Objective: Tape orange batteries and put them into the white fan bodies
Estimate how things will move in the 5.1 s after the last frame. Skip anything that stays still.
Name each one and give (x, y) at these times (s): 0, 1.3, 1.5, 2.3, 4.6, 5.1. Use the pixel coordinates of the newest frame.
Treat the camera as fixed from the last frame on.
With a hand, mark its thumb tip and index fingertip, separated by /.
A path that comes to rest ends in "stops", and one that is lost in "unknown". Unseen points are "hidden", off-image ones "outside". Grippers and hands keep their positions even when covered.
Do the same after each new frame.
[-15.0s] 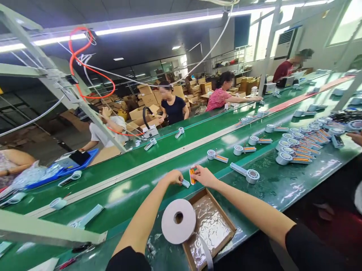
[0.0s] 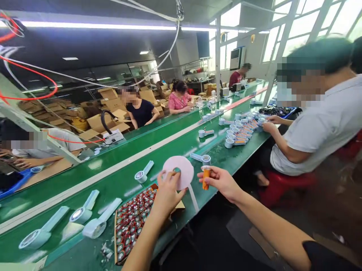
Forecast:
white tape roll: (178, 173) (168, 179) (167, 180) (166, 157) (185, 189) (185, 189)
white fan body: (144, 172) (144, 172) (144, 172) hidden (168, 165) (171, 162)
orange battery: (206, 178) (185, 161) (186, 162) (199, 177) (172, 163) (174, 161)
left hand: (185, 188)/(182, 174) (168, 193)/(171, 179) (170, 195)/(173, 181) (171, 169)/(169, 157) (189, 155)/(187, 154) unknown
right hand: (206, 181)/(203, 171) (186, 161)/(186, 159) (187, 162)/(187, 161) (201, 179)/(200, 173) (171, 166)/(170, 165) unknown

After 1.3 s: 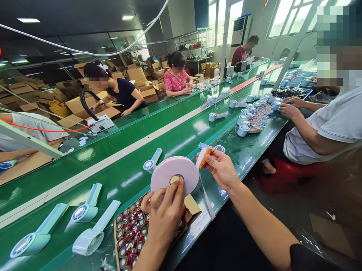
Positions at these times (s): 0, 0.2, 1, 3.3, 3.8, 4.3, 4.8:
white tape roll: (175, 178) (173, 178) (172, 151) (195, 186) stops
white fan body: (152, 161) (152, 161) hidden (171, 157) (174, 154) (176, 150) (178, 146)
orange battery: hidden (203, 146) (219, 167) (149, 156) (159, 149) (169, 142) (178, 139)
left hand: (179, 198)/(182, 180) (181, 199)/(185, 182) (182, 167)/(178, 150) (194, 145)/(190, 143) unknown
right hand: (205, 157)/(202, 153) (205, 158)/(203, 155) (226, 181)/(220, 171) (173, 158)/(172, 157) unknown

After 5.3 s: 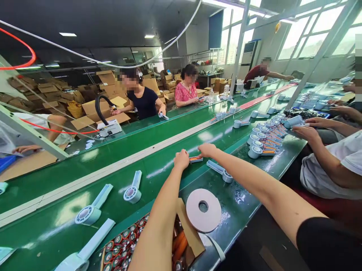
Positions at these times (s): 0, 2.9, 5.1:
white tape roll: (204, 209) outside hidden
white fan body: (191, 160) (213, 148) (213, 148)
orange battery: hidden (209, 209) (252, 193)
left hand: (192, 154)/(189, 151) outside unknown

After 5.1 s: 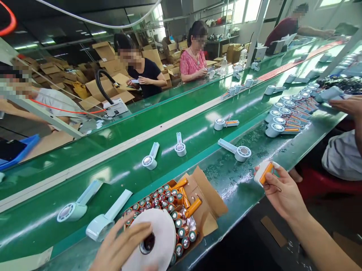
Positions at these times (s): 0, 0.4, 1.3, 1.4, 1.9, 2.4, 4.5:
white tape roll: hidden (163, 239) (163, 239) (163, 239) (152, 252) (153, 249) (149, 237)
white fan body: (180, 145) (180, 138) (191, 153) (192, 153) (197, 147) (203, 131) (203, 131)
orange battery: (266, 173) (262, 178) (194, 153) (196, 153) hidden hidden hidden
orange battery: (193, 207) (193, 207) (193, 207) (193, 207) (193, 207) (195, 212) (278, 168)
right hand: (265, 174)/(267, 165) (264, 180)/(267, 163) (195, 156)/(190, 151) (195, 157)/(190, 152) (194, 152)/(195, 151) (199, 218)/(201, 213) (280, 169)/(278, 159)

